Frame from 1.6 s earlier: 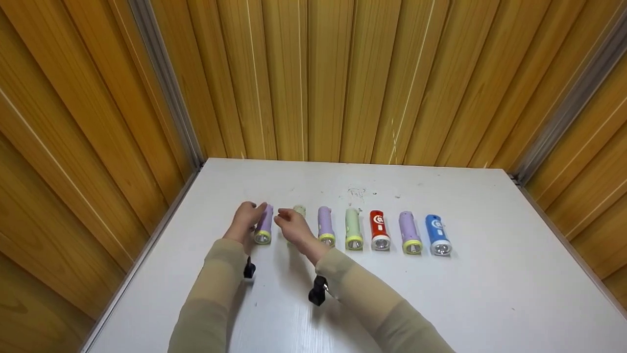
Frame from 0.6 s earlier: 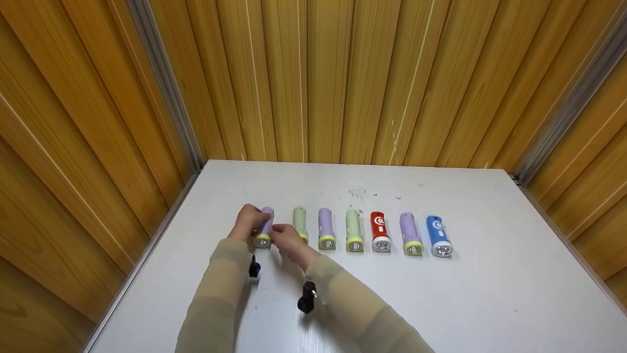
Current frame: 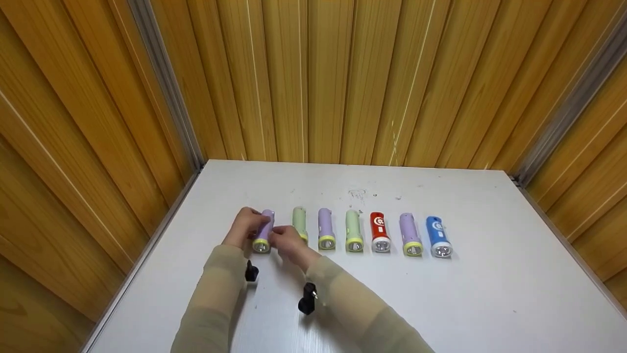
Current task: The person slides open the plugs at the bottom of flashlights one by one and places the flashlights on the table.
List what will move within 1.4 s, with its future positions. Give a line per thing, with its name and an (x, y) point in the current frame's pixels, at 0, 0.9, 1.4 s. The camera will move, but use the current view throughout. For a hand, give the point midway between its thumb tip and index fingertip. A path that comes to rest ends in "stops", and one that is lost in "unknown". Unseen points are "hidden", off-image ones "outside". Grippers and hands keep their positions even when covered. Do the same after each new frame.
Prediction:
purple flashlight with yellow rim: (265, 230) (276, 225) (285, 224)
left hand: (269, 222) (279, 213) (289, 208)
right hand: (273, 236) (284, 224) (293, 221)

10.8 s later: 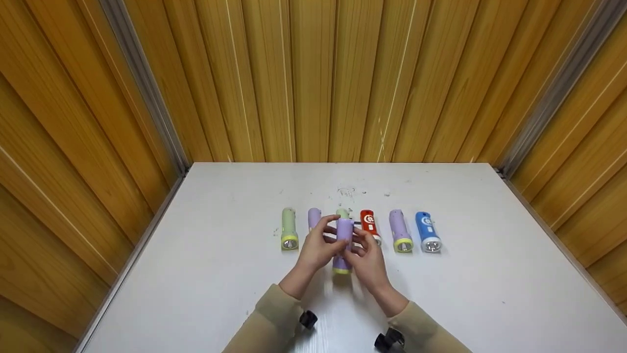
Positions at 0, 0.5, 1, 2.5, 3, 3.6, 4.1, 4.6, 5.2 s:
purple flashlight with yellow rim: (344, 246) (343, 246) (338, 242) (321, 233) (301, 228) (279, 222) (265, 220) (256, 221) (255, 228)
left hand: (348, 233) (348, 232) (344, 228) (324, 220) (303, 214) (281, 209) (268, 208) (258, 212) (257, 218)
right hand: (351, 242) (350, 242) (348, 240) (332, 239) (313, 232) (289, 225) (276, 224) (267, 233) (264, 242)

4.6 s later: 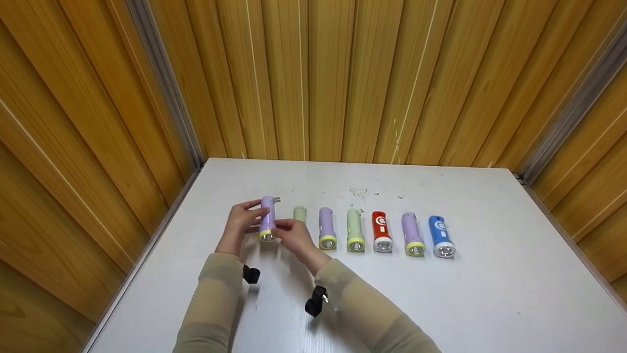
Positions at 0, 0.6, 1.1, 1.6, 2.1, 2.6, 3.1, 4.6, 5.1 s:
left hand: (270, 209) (269, 215) (268, 219) (268, 219) (268, 220) (268, 220) (266, 206) (301, 219) (301, 218)
right hand: (278, 229) (274, 238) (274, 243) (273, 244) (274, 239) (277, 234) (292, 220) (309, 226) (308, 228)

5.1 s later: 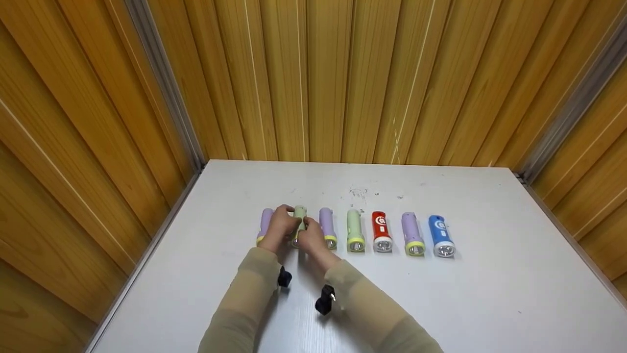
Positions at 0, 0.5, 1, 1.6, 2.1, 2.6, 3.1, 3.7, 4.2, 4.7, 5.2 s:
pale green flashlight with yellow rim: (299, 225) (301, 217) (308, 216) (323, 222) (341, 234) (347, 239) (345, 240) (346, 240) (342, 242) stops
left hand: (301, 219) (303, 210) (310, 207) (326, 214) (344, 225) (349, 231) stops
right hand: (308, 228) (311, 220) (318, 220) (335, 227) (353, 233) (357, 236) (355, 238) (355, 238) (352, 240) stops

